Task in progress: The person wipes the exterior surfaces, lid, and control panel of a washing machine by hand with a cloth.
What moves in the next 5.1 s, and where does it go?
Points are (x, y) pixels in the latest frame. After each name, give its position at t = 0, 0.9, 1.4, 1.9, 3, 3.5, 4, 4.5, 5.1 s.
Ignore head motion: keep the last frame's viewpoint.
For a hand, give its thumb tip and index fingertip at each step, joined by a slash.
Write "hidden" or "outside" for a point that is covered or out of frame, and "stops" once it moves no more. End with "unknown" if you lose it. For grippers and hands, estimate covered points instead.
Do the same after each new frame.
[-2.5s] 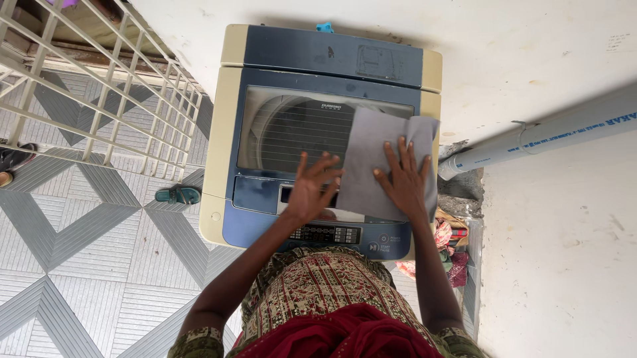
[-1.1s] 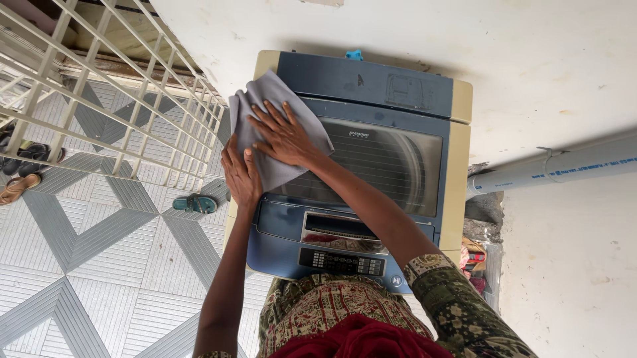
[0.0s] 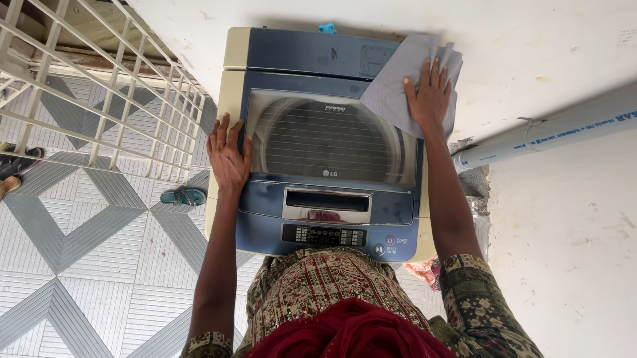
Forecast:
grey cleaning cloth: (416, 87) (398, 222) (291, 217) (368, 241) (275, 209) (246, 128) (250, 61) (308, 49) (414, 85)
left hand: (248, 137)/(238, 123) (248, 146)/(246, 134) (246, 144)/(244, 134) (251, 153)/(246, 135) (201, 146)/(203, 129) (198, 121)/(177, 112) (254, 127)/(233, 107) (262, 131)/(241, 109) (265, 133)/(244, 112)
right hand: (405, 81)/(427, 62) (383, 224)/(400, 201) (271, 231)/(272, 201) (349, 256)/(356, 229) (257, 236)/(247, 206) (219, 145)/(216, 116) (218, 75)/(224, 41) (290, 51)/(307, 22) (404, 80)/(429, 63)

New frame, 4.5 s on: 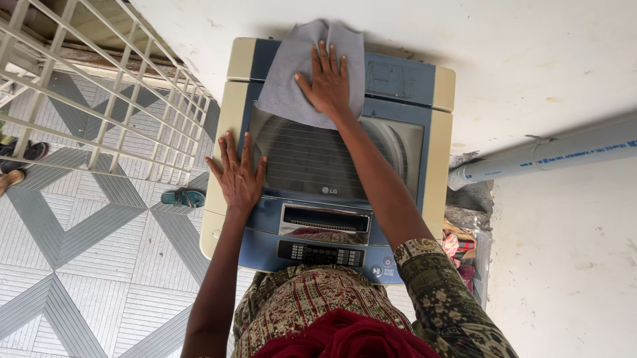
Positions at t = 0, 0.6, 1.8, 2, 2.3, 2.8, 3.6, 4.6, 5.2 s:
grey cleaning cloth: (315, 75) (419, 114) (275, 133) (276, 152) (292, 192) (393, 209) (415, 146) (276, 151) (285, 224)
left hand: (265, 157)/(245, 134) (268, 159)/(248, 137) (257, 156)/(237, 134) (252, 156)/(236, 136) (248, 159)/(241, 138) (251, 160)/(246, 143) (263, 163)/(249, 144) (243, 164)/(234, 141) (283, 231)/(271, 209)
right hand: (296, 77)/(314, 48) (409, 110)/(434, 93) (254, 151)/(256, 121) (257, 172)/(255, 155) (271, 201)/(271, 189) (382, 204)/(392, 202) (400, 137)/(420, 127) (251, 177)/(255, 144) (296, 244)/(291, 225)

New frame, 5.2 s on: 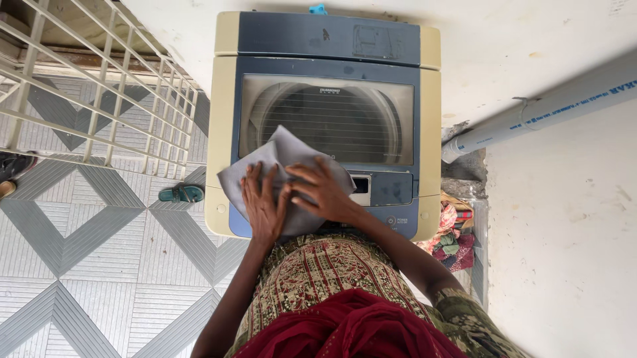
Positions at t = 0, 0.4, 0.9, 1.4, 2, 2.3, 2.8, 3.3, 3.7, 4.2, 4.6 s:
grey cleaning cloth: (284, 181) (260, 155) (253, 88) (309, 54) (412, 71) (382, 66) (283, 59) (263, 86) (257, 142) (286, 190) (316, 201)
left hand: (281, 185)/(269, 166) (269, 160)/(237, 138) (258, 79)/(225, 60) (330, 47)/(305, 21) (423, 73)/(428, 46) (384, 67)/(393, 39) (284, 60)/(289, 28) (262, 89)/(237, 64) (253, 157)/(229, 132) (294, 208)/(278, 175) (306, 205)/(312, 190)
right hand: (296, 200)/(290, 183) (396, 154)/(405, 135) (393, 155)/(402, 135) (390, 154)/(400, 132) (392, 153)/(402, 132) (392, 154)/(402, 133) (393, 157)/(403, 137) (392, 159)/(401, 138) (393, 156)/(402, 137) (389, 153)/(403, 132) (308, 204)/(321, 172)

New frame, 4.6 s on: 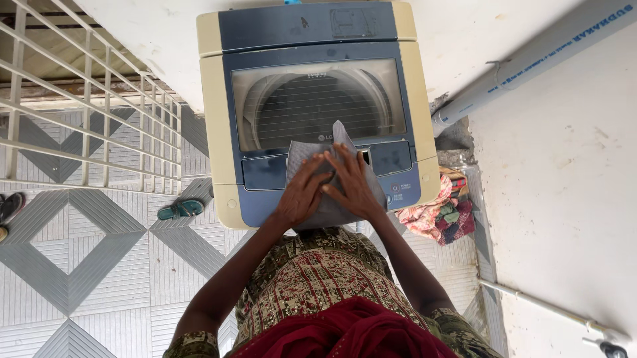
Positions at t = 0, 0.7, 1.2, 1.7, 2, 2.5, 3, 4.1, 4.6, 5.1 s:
grey cleaning cloth: (330, 181) (261, 185) (400, 144) (289, 177) (255, 185) (356, 167) (390, 105) (398, 62) (415, 125) (405, 94)
left hand: (321, 187)/(324, 171) (244, 96)/(232, 81) (249, 94)/(232, 76) (256, 94)/(239, 75) (252, 90)/(241, 76) (243, 99)/(229, 82) (384, 191)/(391, 182) (401, 182)/(406, 167) (278, 125)/(278, 120) (244, 117)/(233, 110)
right hand: (324, 185)/(330, 151) (242, 194)/(242, 165) (399, 133)/(423, 124) (272, 175)/(285, 151) (227, 205)/(224, 176) (341, 167)/(355, 143) (377, 97)/(388, 74) (379, 53)/(389, 25) (409, 121)/(424, 96) (397, 88)/(414, 62)

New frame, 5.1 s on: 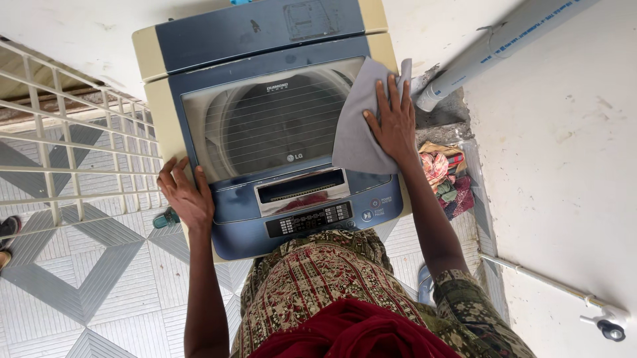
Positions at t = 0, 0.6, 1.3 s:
grey cleaning cloth: (375, 117) (321, 52) (193, 110)
left hand: (199, 167)/(186, 161) (203, 171)/(189, 165) (195, 172)/(158, 160)
right hand: (365, 112)/(381, 82) (306, 38)/(317, 11) (165, 118)/(154, 90)

